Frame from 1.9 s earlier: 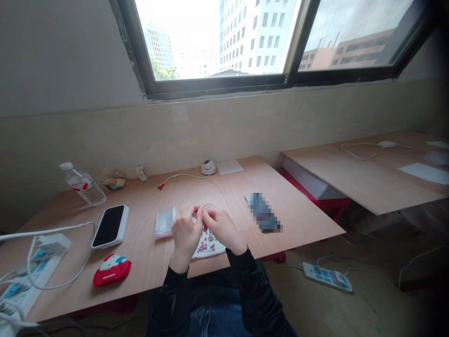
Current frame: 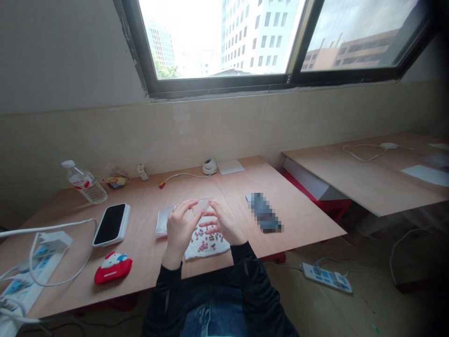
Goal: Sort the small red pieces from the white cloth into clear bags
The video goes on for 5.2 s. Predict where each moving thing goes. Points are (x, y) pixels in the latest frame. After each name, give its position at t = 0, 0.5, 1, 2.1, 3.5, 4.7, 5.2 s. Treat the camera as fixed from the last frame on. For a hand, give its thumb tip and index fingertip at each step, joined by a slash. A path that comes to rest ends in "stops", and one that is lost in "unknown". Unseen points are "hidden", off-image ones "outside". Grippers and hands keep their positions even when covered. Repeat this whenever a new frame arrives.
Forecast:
small clear zip bag: (203, 207) (202, 212) (208, 212) (214, 213) hidden (215, 209) (213, 209)
left hand: (202, 210)/(199, 204) (196, 208)/(193, 205) (205, 218)/(204, 209) (210, 232)/(202, 209) (205, 233)/(206, 221) (204, 232)/(205, 219) (206, 222)/(207, 217)
right hand: (210, 201)/(208, 203) (206, 206)/(203, 208) (213, 200)/(205, 207) (214, 206)/(222, 203) unknown

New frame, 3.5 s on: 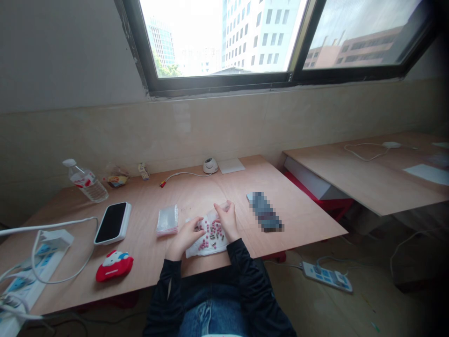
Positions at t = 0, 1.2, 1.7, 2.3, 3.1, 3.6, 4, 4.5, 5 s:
small clear zip bag: hidden (216, 208) (214, 208) (211, 208) (211, 209) (210, 212) (206, 223) (203, 222) (208, 216)
left hand: (205, 232)/(207, 220) (204, 230)/(205, 218) (207, 221)/(208, 216) (202, 213)/(205, 219) (204, 212)/(205, 218) (204, 213)/(205, 213) (200, 210)/(202, 213) (198, 209)/(201, 215) (204, 212)/(205, 222)

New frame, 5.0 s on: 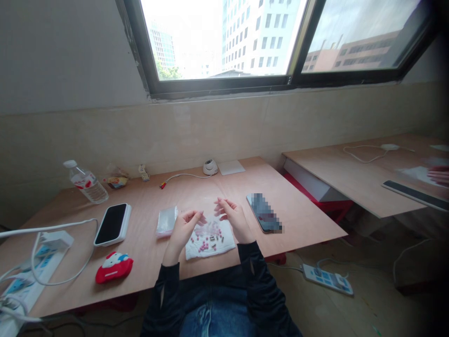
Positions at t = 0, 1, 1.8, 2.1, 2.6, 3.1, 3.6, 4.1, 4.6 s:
small clear zip bag: (208, 217) (205, 205) (206, 202) (205, 201) (202, 201) (200, 200) (197, 201) stops
left hand: (204, 213)/(206, 223) (201, 212)/(196, 225) (203, 212)/(199, 226) (203, 212)/(200, 227) (202, 215)/(203, 222) (205, 217)/(204, 223) stops
right hand: (219, 199)/(215, 204) (213, 212)/(216, 224) (213, 212)/(219, 228) (213, 212)/(216, 226) (214, 214)/(212, 219) (213, 215)/(212, 220) (212, 215)/(212, 219) (209, 217)/(210, 221) (208, 217)/(211, 221)

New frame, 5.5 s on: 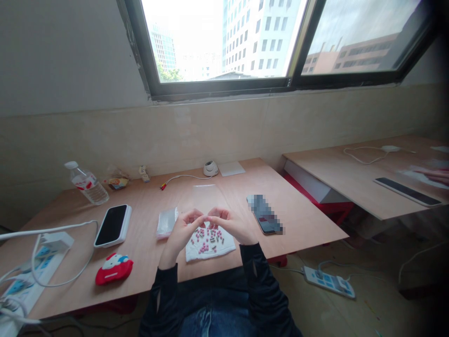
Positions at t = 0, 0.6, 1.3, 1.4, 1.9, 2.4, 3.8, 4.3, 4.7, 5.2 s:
small clear zip bag: (204, 200) (209, 202) (205, 200) (202, 200) (173, 210) (166, 223) (170, 221) stops
left hand: (207, 217)/(207, 226) (209, 217)/(203, 229) (199, 213)/(198, 222) (196, 212)/(195, 221) (170, 214)/(172, 222) (158, 229)/(159, 238) (287, 281)/(278, 267) (273, 264)/(276, 257) (286, 275)/(280, 263) (287, 269)/(283, 270)
right hand: (209, 218)/(210, 224) (207, 219)/(214, 230) (205, 216)/(215, 226) (202, 216)/(212, 226) (180, 214)/(186, 224) (173, 225)/(178, 231) (251, 206)/(257, 211) (253, 208)/(256, 212) (255, 212)/(258, 214) (265, 210)/(268, 213)

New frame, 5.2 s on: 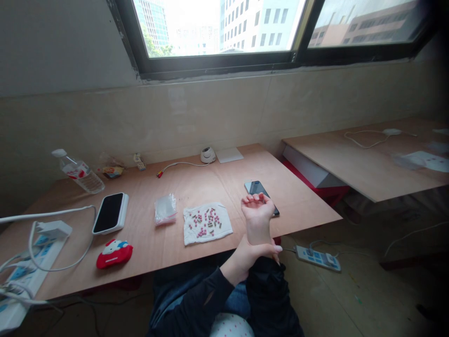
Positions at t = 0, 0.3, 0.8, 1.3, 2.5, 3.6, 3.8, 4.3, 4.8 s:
left hand: (282, 250)/(277, 251) (278, 244)/(276, 250) (255, 224)/(274, 250) (269, 235)/(277, 248) (282, 253)/(282, 255) (286, 256)/(282, 254) (286, 257)/(282, 254) stops
right hand: (262, 195)/(264, 198) (259, 194)/(261, 197) (260, 193)/(262, 195) (263, 192)/(264, 195) (261, 191)/(263, 194) (267, 188)/(268, 205) (272, 186)/(271, 205) (280, 185)/(273, 207) (282, 183)/(273, 207)

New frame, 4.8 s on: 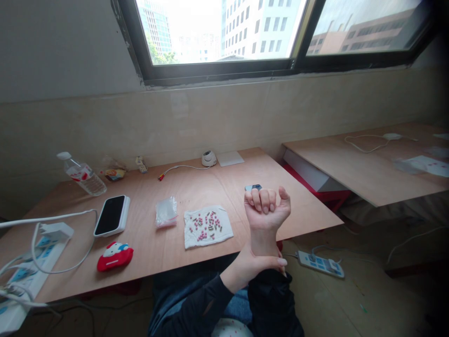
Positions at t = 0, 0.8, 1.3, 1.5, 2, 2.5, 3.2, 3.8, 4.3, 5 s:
left hand: (289, 264)/(283, 258) (288, 264)/(283, 257) (288, 264)/(283, 258) (289, 264)/(283, 258) (290, 265)/(283, 257) (289, 264)/(282, 257) (286, 260)/(284, 259) (273, 251)/(272, 251) (265, 254)/(262, 243) (173, 223)/(171, 220)
right hand: (282, 187)/(274, 211) (281, 188)/(273, 207) (282, 188)/(273, 210) (283, 188)/(274, 211) (283, 190)/(273, 212) (282, 190)/(273, 211) (277, 189)/(272, 211) (258, 186)/(258, 207) (253, 187)/(253, 207) (252, 188)/(256, 205)

